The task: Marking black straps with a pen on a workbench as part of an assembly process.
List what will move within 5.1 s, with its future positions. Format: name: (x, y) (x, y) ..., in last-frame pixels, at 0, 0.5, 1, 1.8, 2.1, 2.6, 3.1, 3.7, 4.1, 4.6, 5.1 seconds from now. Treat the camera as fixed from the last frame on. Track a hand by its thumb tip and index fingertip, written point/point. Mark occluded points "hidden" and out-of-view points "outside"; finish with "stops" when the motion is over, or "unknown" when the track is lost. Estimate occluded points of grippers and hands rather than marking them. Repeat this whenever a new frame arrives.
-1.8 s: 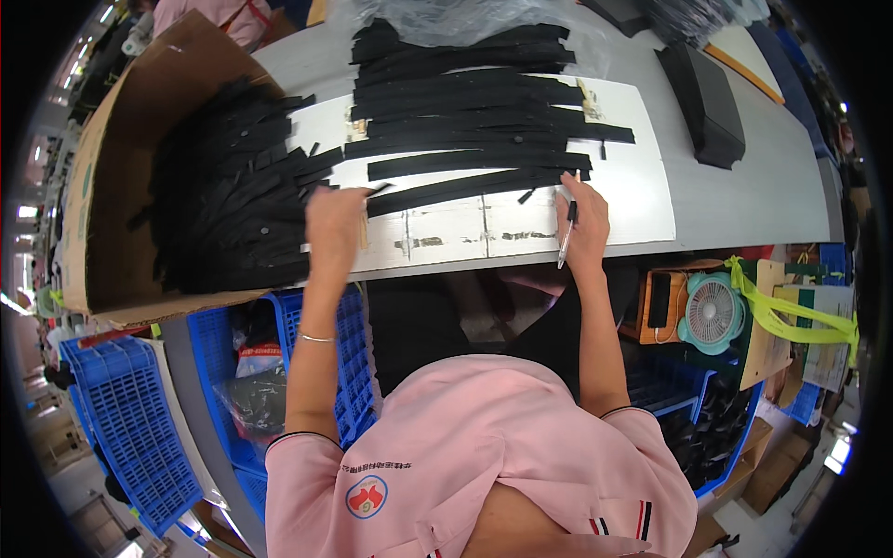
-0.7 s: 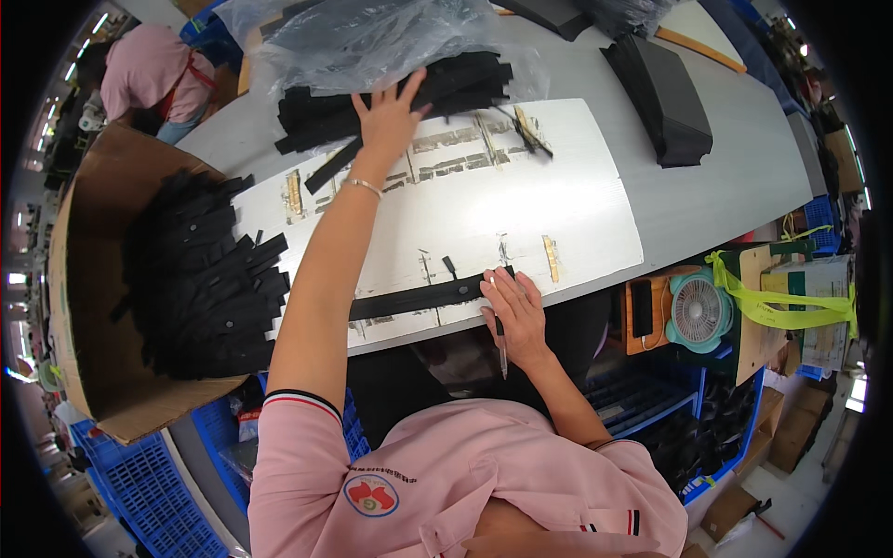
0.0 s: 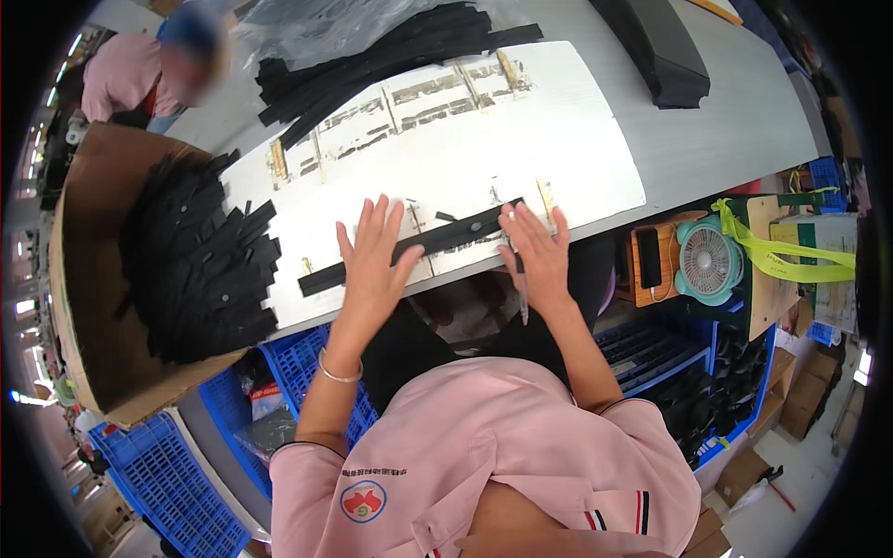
pen with black grip: (522, 283) (547, 268) (496, 253) (401, 227) (403, 225) (396, 233) (478, 208) (479, 211) (470, 212) (542, 265) (512, 294)
black zipper strap: (416, 246) (437, 225) (428, 231) (435, 230) (434, 230) (433, 231) (429, 231) (434, 229) (433, 230) (429, 232) (430, 237)
right hand: (503, 247)/(503, 218) (534, 227)/(532, 204) (441, 235)/(436, 222) (363, 241)/(369, 238) (363, 244)/(370, 244) (367, 259)/(377, 260) (434, 212)/(443, 217) (434, 215)/(441, 220) (430, 225)/(438, 228) (514, 217)/(513, 196) (511, 250)/(505, 230)

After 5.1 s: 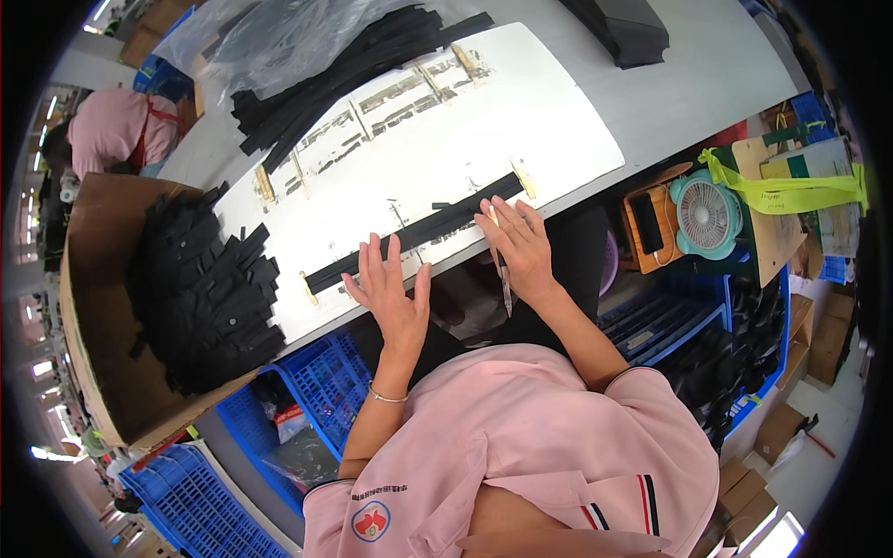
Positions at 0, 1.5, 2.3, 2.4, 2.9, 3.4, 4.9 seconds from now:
pen with black grip: (504, 275) (497, 276) (486, 305) (479, 312) (509, 308) (490, 301) (527, 251)
black zipper strap: (416, 233) (261, 444) (382, 533) hidden hidden hidden hidden
left hand: (426, 267)/(396, 238) (287, 458)/(284, 446) (328, 512)/(325, 513) (315, 483)/(312, 481) (284, 339)/(266, 317) (261, 331)/(246, 308) (475, 260)/(459, 218)
right hand: (496, 232)/(485, 213) (457, 245)/(439, 236) (449, 276)/(419, 277) (449, 279)/(419, 279) (488, 274)/(466, 267) (475, 266)/(445, 258) (503, 221)/(501, 188)

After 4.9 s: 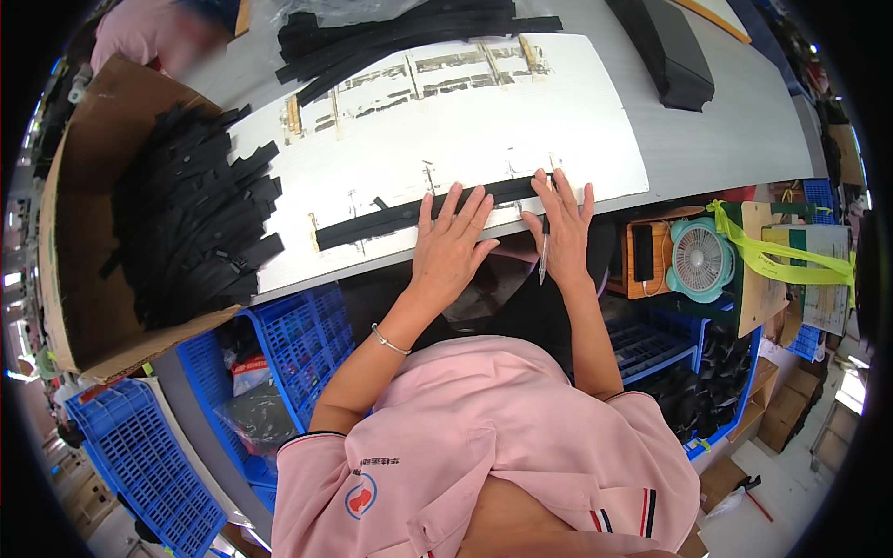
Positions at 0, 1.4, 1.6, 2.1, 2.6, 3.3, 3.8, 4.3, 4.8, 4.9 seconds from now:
pen with black grip: (544, 248) (561, 183) (566, 179) (568, 177) (531, 178) (490, 178) (483, 182) (494, 174) (405, 187) (405, 187)
left hand: (493, 244)/(489, 200) (495, 242)/(494, 199) (495, 242)/(494, 199) (485, 248)/(466, 200) unknown
right hand: (527, 214)/(535, 183) (522, 175)/(523, 176) (526, 181)/(524, 187) (529, 182)/(526, 194) (485, 180)/(481, 186) (450, 184)/(452, 188) (448, 198)/(451, 202) (455, 188)/(452, 195) (369, 206)/(375, 208) (369, 206)/(376, 207)

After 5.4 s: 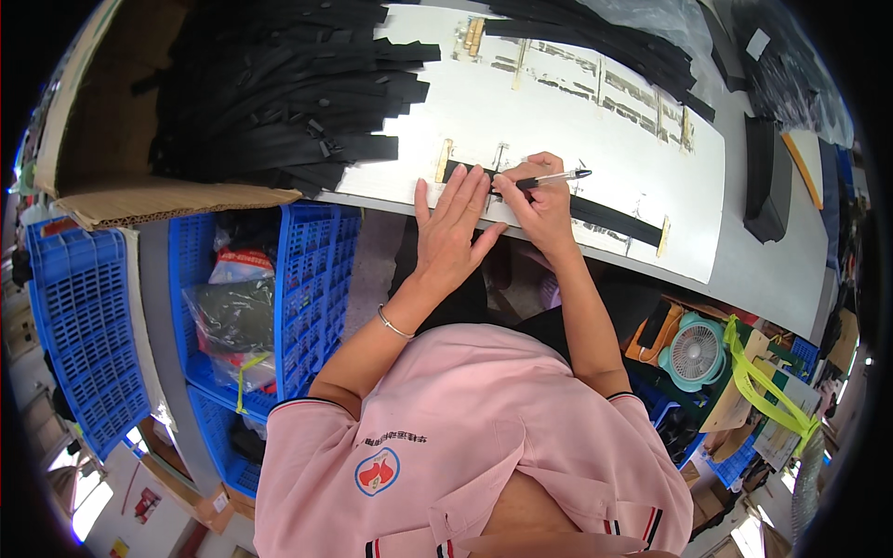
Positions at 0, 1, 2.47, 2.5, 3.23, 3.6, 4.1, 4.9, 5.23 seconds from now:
pen with black grip: (541, 180) (595, 198) (615, 283) (614, 281) (553, 177) (548, 177) (541, 183) (617, 204) (615, 206)
black zipper strap: (555, 199) (571, 157) (582, 137) stops
left hand: (497, 228)/(484, 180) (350, 148)/(354, 129) (493, 217)/(490, 178) (495, 218)/(492, 178) (504, 221)/(491, 173) (504, 221)/(483, 169) (501, 221)/(482, 170) (499, 219)/(476, 171) (539, 235)/(534, 180)
right hand: (499, 181)/(502, 184) (576, 188)/(572, 159) (628, 252)/(646, 231) (630, 253)/(647, 232) (511, 165)/(509, 165) (506, 166)/(506, 164) (499, 181)/(501, 186) (587, 186)/(579, 193) (583, 188)/(577, 189)

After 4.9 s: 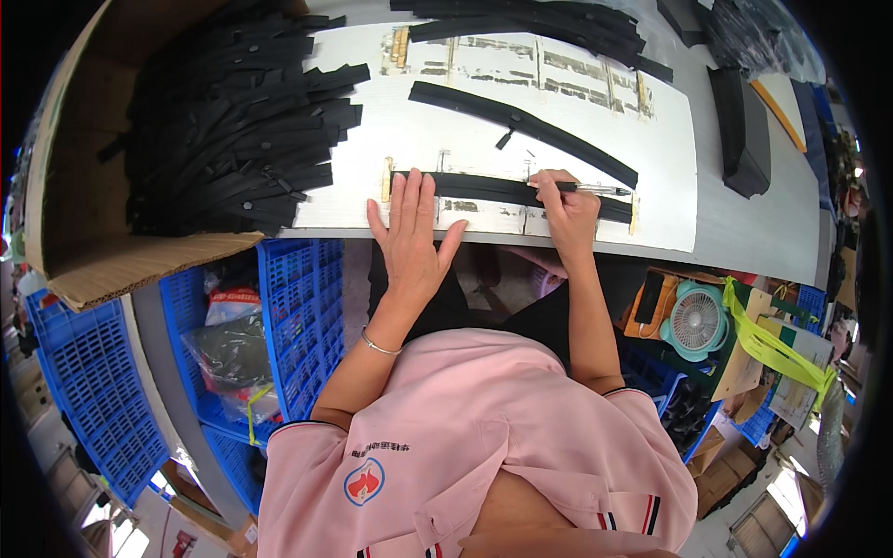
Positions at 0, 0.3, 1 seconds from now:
left hand: (459, 224)/(426, 181) (501, 234)/(484, 180) (511, 228)/(508, 191)
right hand: (542, 175)/(537, 183) (539, 177)/(534, 180) (531, 190)/(532, 198)

